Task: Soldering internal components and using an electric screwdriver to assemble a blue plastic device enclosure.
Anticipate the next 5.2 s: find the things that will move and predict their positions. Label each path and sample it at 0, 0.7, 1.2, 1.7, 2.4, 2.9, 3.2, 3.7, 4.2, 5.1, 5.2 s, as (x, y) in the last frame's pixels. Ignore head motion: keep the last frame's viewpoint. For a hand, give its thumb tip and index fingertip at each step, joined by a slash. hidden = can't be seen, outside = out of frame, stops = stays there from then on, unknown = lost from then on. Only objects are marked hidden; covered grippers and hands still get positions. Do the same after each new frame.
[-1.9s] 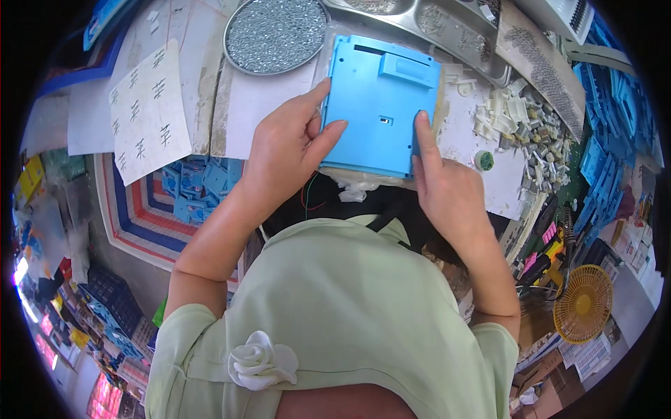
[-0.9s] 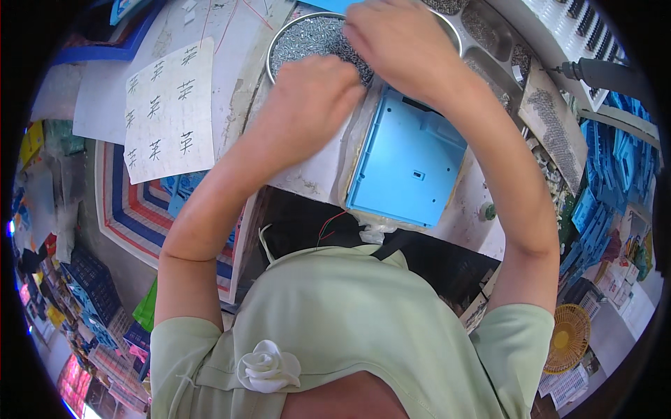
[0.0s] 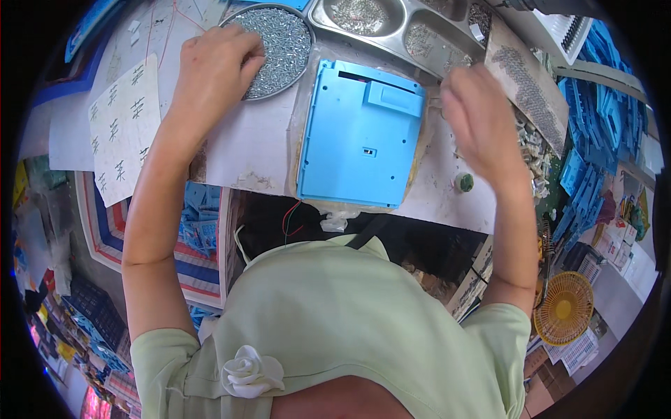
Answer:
grey electric screwdriver: (556, 5) hidden hidden hidden (567, 243) (569, 202) (555, 159) (557, 161) (567, 219) (549, 255) (533, 277)
left hand: (260, 53)/(253, 45) (383, 179)/(386, 173) (282, 56)/(278, 39) (246, 36)/(242, 30) (379, 179)/(380, 167) (329, 135)/(327, 124) (331, 146)/(326, 138) (348, 143)/(341, 135) (376, 158)/(370, 159) (372, 161)/(373, 156) (359, 154)/(359, 146)
right hand: (437, 103)/(443, 94) (419, 146)/(422, 142) (535, 85)/(537, 79) unknown

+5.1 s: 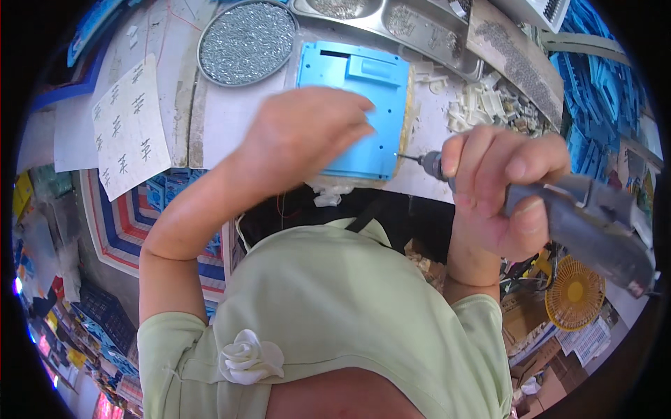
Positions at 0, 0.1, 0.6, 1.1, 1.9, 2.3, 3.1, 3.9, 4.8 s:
grey electric screwdriver: (550, 209) (534, 235) (495, 259) (532, 198) (535, 45) (551, 49) (484, 8) outside (353, 52)
left hand: (357, 134)/(356, 126) (344, 128)/(341, 119) (349, 138)/(340, 130) (351, 140)/(347, 129) (352, 146)/(350, 134) (352, 140)/(348, 127) (286, 97)/(271, 89) (331, 137)/(325, 136) (309, 125)/(304, 118)
right hand: (530, 231)/(512, 166) (494, 248)/(492, 194) (410, 236)/(434, 224) (431, 172)/(452, 160) (475, 39)/(479, 50) (544, 70)/(518, 40) (493, 20)/outside outside (368, 106)/(312, 63)

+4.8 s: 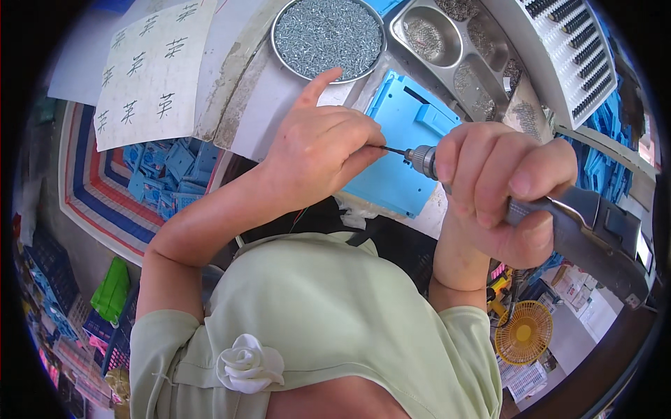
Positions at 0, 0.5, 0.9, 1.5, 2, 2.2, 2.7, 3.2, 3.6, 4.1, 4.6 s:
closed blue plastic enclosure: (401, 145) (401, 145) (401, 145) (401, 145) (401, 145) (401, 145) (401, 145) (401, 145) (410, 154) hidden hidden
grey electric screwdriver: (556, 215) (521, 214) (501, 209) (510, 242) (476, 283) (439, 295) (558, 262) (552, 258) (572, 277) (589, 252) (598, 216)
left hand: (369, 148)/(373, 142) (317, 122)/(307, 124) (334, 147)/(323, 142) (343, 161)/(348, 156) (329, 170)/(342, 157) (287, 140)/(307, 118) (402, 167)/(420, 159) (395, 167)/(410, 156) (431, 118)/(461, 102) (168, 219)/(167, 222) unknown
right hand: (547, 240)/(523, 187) (450, 209)/(454, 162) (404, 190)/(414, 157) (471, 255)/(442, 192) (421, 281)/(424, 229) (352, 238)/(367, 222) (551, 239)/(559, 217) (530, 227)/(525, 218) (566, 261)/(569, 240) (573, 227)/(570, 202) (570, 197)/(566, 164)

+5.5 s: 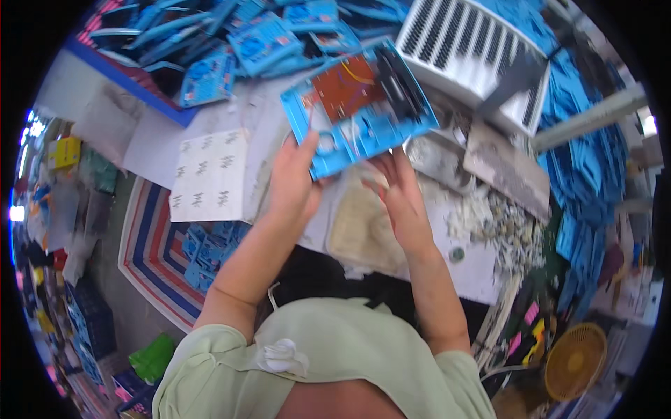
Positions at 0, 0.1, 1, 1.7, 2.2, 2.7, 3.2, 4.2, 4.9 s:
open blue enclosure with circuit board: (359, 108) (376, 157) (376, 214) stops
left hand: (308, 129)/(313, 123) (333, 183)/(340, 177) (355, 262)/(360, 253) (322, 254)/(317, 253) (330, 261)/(331, 252) (329, 266)/(331, 255) (329, 260)/(334, 250) (325, 259)/(332, 250) (326, 254)/(338, 242)
right hand: (383, 180)/(384, 147) (398, 188)/(389, 163) (407, 231)/(419, 222) (349, 263)/(349, 244) (372, 258)/(375, 244) (459, 52)/(457, 45) (524, 149)/(530, 141) (381, 253)/(383, 243) (453, 233)/(452, 215)

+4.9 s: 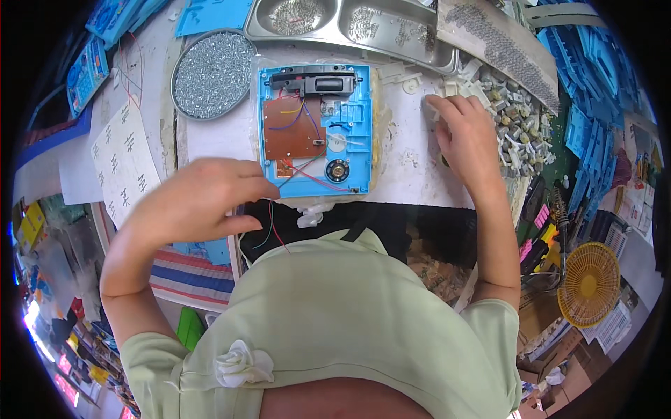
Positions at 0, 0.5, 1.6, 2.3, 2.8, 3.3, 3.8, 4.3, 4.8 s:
white plastic button piece: hidden (456, 105) (349, 199) (405, 196) (439, 182) (371, 149) (350, 142) (340, 141) (348, 143)
left hand: (262, 211)/(271, 192) (397, 18)/(394, 15) (317, 177)/(314, 168) (366, 208)/(364, 198) (340, 162)/(340, 154) (306, 138)/(304, 133) (318, 146)/(311, 143) (318, 154)/(315, 149) (311, 168)/(311, 163)
right hand: (439, 127)/(434, 103) (462, 116)/(465, 108) (364, 215)/(359, 210) (404, 208)/(409, 177) (433, 200)/(437, 173) (393, 161)/(390, 145) (373, 152)/(369, 136) (362, 152)/(356, 140) (430, 97)/(433, 88)

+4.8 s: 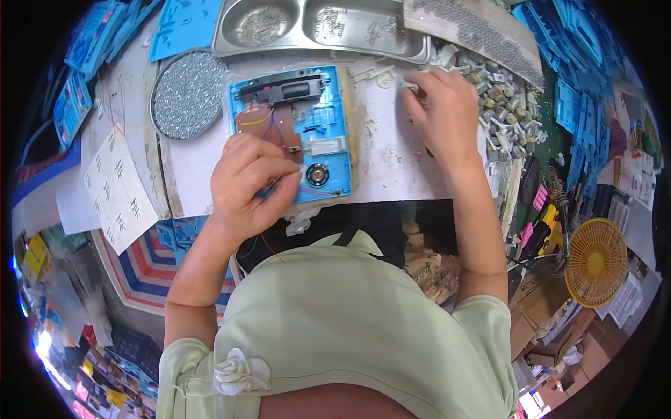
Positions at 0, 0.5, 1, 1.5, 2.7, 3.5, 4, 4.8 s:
small grey cylindrical part: hidden hidden (445, 114) (477, 153) (455, 146) (395, 180) (385, 169) (369, 192)
left hand: (293, 174)/(291, 169) (274, 183)/(271, 176) (390, 149)/(402, 119) (468, 87)/(452, 78) (469, 74)/(473, 60) (362, 193)/(365, 171) (359, 193)/(357, 172) (337, 195)/(337, 185)
right hand: (410, 90)/(412, 81) (471, 79)/(476, 76) (450, 125)/(453, 123) (490, 174)/(487, 170) (455, 164)/(459, 138) (390, 203)/(385, 152) (378, 193)/(375, 145) (359, 206)/(367, 178)

